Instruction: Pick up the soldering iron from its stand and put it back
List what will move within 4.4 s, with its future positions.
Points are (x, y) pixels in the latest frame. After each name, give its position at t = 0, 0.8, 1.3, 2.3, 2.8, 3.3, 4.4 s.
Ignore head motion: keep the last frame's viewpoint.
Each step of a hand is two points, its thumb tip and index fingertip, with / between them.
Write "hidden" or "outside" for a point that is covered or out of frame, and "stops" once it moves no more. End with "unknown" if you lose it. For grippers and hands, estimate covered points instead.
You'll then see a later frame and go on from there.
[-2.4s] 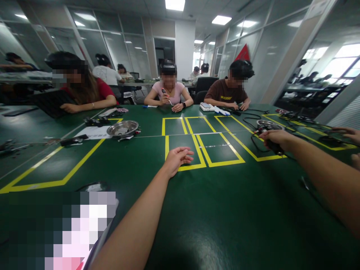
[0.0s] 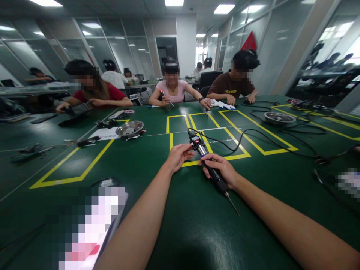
black corded soldering iron: (211, 168) (213, 170) (213, 170) (284, 130) (280, 132) (268, 144) (209, 171)
left hand: (190, 146)/(191, 148) (191, 147)/(194, 146) (192, 147)/(195, 146) (197, 152)/(196, 148) (197, 152)/(196, 150) (196, 151)/(196, 149) (190, 145)/(191, 148)
right hand: (207, 163)/(203, 160) (207, 165)/(204, 162) (207, 165)/(204, 162) (282, 132)/(282, 135) (282, 136)/(282, 138) (260, 140)/(260, 137) (205, 165)/(202, 162)

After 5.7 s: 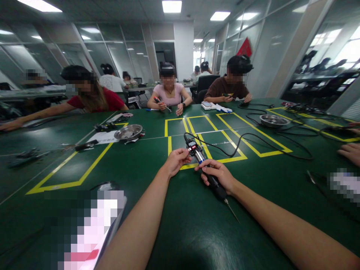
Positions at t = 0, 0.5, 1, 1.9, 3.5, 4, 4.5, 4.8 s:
black corded soldering iron: (210, 175) (207, 170) (208, 169) (210, 173) (269, 144) (276, 136) (256, 147) (241, 156)
left hand: (189, 152)/(188, 156) (187, 150)/(187, 148) (187, 149)/(186, 148) (192, 152)/(191, 151) (198, 159)/(196, 156) (196, 156)/(196, 156) (196, 156)/(196, 156) (195, 154)/(195, 159)
right hand: (204, 170)/(202, 169) (203, 166)/(200, 165) (203, 165)/(200, 164) (206, 171)/(204, 168) (257, 142)/(255, 141) (279, 143)/(278, 143) unknown

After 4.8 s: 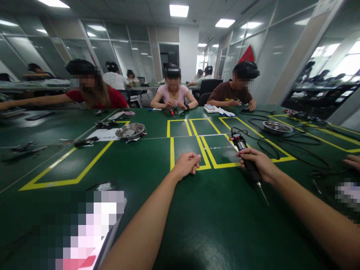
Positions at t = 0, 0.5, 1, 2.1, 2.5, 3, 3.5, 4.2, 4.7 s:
black corded soldering iron: (248, 160) (216, 176) (217, 176) (216, 178) (244, 176) (282, 139) (269, 149) (216, 177) (218, 176)
left hand: (201, 156)/(200, 161) (197, 151)/(196, 156) (197, 151)/(196, 155) (195, 151)/(194, 150) (194, 150)/(193, 150) (201, 156)/(199, 154) (200, 155)/(200, 156) (198, 152)/(198, 156) (196, 153)/(197, 156)
right hand: (241, 155)/(241, 152) (210, 171)/(208, 169) (211, 172)/(209, 170) (211, 176)/(209, 174) (234, 173)/(232, 170) (279, 145)/(280, 146) (260, 147)/(259, 145) (212, 173)/(209, 171) (214, 173)/(212, 171)

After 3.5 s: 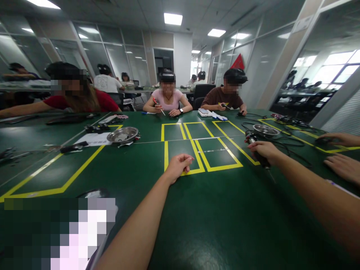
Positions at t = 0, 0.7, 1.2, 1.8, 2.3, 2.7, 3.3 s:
black corded soldering iron: (259, 152) (209, 181) (211, 180) (213, 182) (272, 148) (249, 159) (206, 180)
right hand: (251, 150)/(249, 148) (205, 177)/(203, 175) (207, 177)/(205, 175) (206, 178)/(206, 177) (264, 151)/(262, 150) unknown

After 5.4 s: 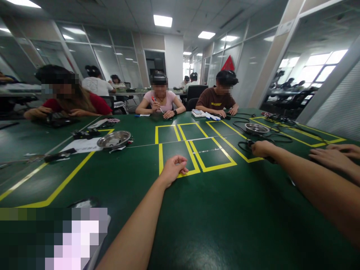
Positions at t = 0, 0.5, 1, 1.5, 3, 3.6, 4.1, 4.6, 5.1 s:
black corded soldering iron: hidden (218, 161) (199, 183) (201, 181) (204, 180) stops
left hand: (188, 163)/(186, 162) (183, 156)/(184, 159) (180, 155)/(182, 161) (183, 158)/(184, 164) stops

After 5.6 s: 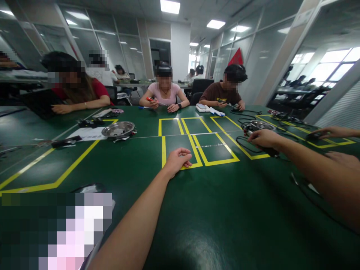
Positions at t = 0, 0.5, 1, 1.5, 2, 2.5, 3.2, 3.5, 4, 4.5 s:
black corded soldering iron: (264, 143) (261, 138) (238, 153) (204, 175) stops
left hand: (192, 155)/(190, 154) (192, 156)/(190, 153) (190, 153)/(189, 153) (183, 146)/(187, 151) (188, 149)/(186, 156) stops
right hand: (252, 143)/(249, 142) (262, 145)/(263, 146) unknown

